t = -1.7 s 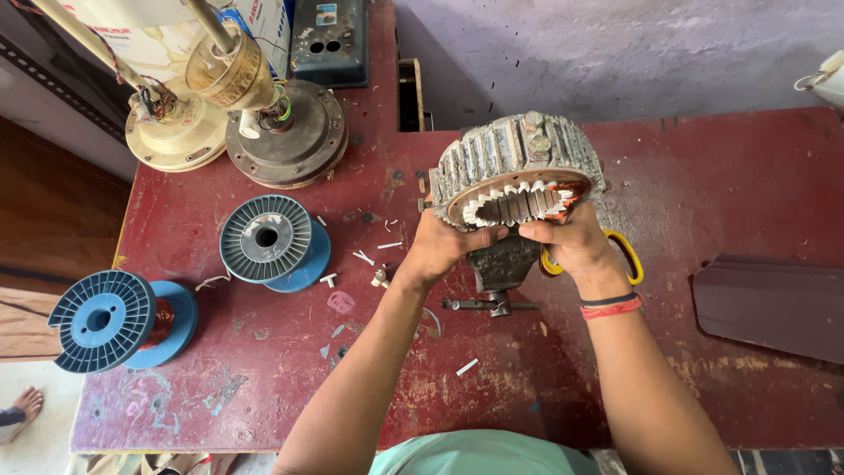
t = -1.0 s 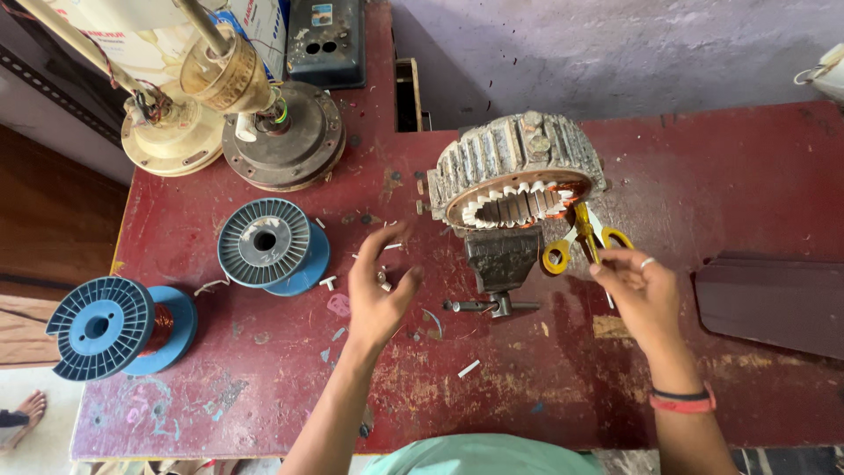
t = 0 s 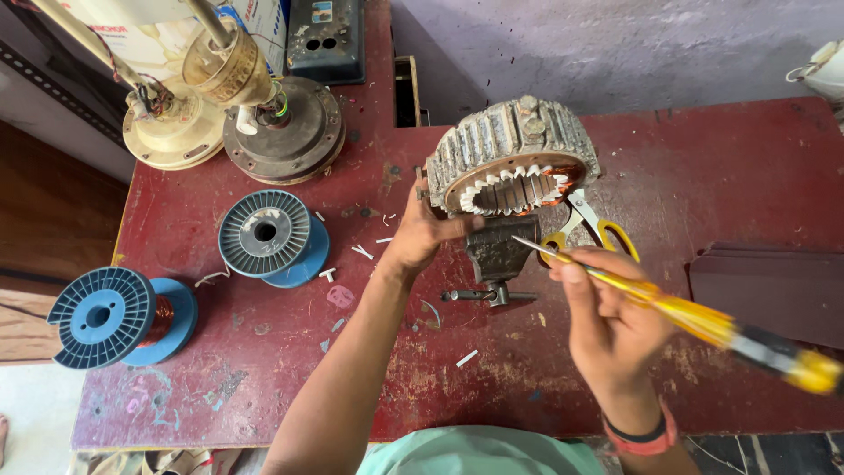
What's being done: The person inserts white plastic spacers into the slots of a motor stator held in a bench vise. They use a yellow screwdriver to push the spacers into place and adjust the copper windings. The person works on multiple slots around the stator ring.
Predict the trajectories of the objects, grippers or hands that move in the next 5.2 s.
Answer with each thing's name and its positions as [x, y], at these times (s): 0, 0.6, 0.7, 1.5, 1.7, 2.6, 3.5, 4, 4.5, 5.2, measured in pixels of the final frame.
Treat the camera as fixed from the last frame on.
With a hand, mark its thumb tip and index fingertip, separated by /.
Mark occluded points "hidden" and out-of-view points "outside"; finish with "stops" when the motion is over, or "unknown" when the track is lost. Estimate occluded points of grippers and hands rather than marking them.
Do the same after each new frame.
yellow screwdriver: [686, 314] [611, 261] [606, 251] [616, 249] [615, 229] [614, 288] [567, 331] [716, 362] [592, 302] [595, 304]
left hand: [486, 224]/[472, 161] [497, 225]/[492, 188] [497, 225]/[492, 188] [497, 225]/[490, 186] [502, 222]/[494, 189] [499, 223]/[492, 186] [500, 226]/[496, 189] stops
right hand: [571, 271]/[584, 250] [537, 233]/[544, 221] [534, 233]/[540, 220] [530, 229]/[537, 219] [537, 219]/[542, 209] [542, 243]/[546, 232] [536, 255]/[542, 256] [643, 273]/[648, 273] [583, 311]/[600, 301] [514, 285]/[521, 275]

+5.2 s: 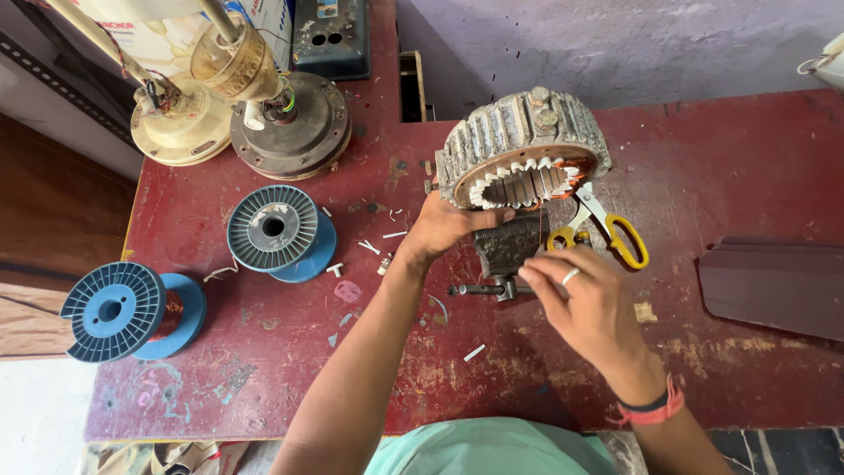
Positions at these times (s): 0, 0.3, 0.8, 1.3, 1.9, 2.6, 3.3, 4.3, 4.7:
thin copper wire strand: [541, 231] [531, 257] [527, 263] [527, 255] [557, 226] [556, 231] [516, 210] [515, 203] [513, 204]
left hand: [511, 219]/[509, 180] [510, 220]/[508, 183] [515, 224]/[508, 171] [503, 293]/[531, 271] [537, 278]/[541, 233] [529, 245]/[524, 236] [432, 216]/[437, 224] [470, 100]/[500, 129] [470, 124]/[496, 134]
right hand: [524, 274]/[531, 263] [503, 334]/[509, 326] [486, 362]/[491, 355] [482, 378]/[490, 373] [590, 251]/[566, 243] [597, 252]/[592, 237] [547, 222]/[530, 200] [534, 179]/[529, 170] [531, 181]/[530, 173]

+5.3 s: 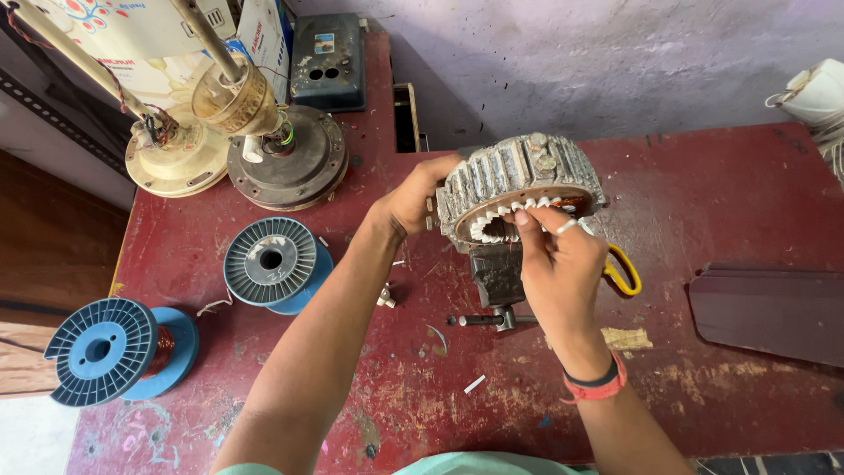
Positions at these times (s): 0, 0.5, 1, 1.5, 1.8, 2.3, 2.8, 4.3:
thin copper wire strand: [509, 227] [523, 236] [513, 239] [509, 238] [508, 239] [523, 234] [533, 242] [524, 240]
left hand: [465, 167]/[479, 177] [457, 166]/[480, 176] [453, 150]/[481, 168] [446, 146]/[479, 169] [446, 148]/[480, 168] [447, 150]/[482, 163] [452, 149]/[486, 167] [464, 148]/[500, 170]
right hand: [523, 213]/[521, 212] [528, 251]/[533, 238] [517, 251]/[524, 237] [514, 244]/[520, 237] [511, 248]/[517, 240] [534, 244]/[529, 223] [534, 253]/[542, 244] [530, 249]/[532, 248]

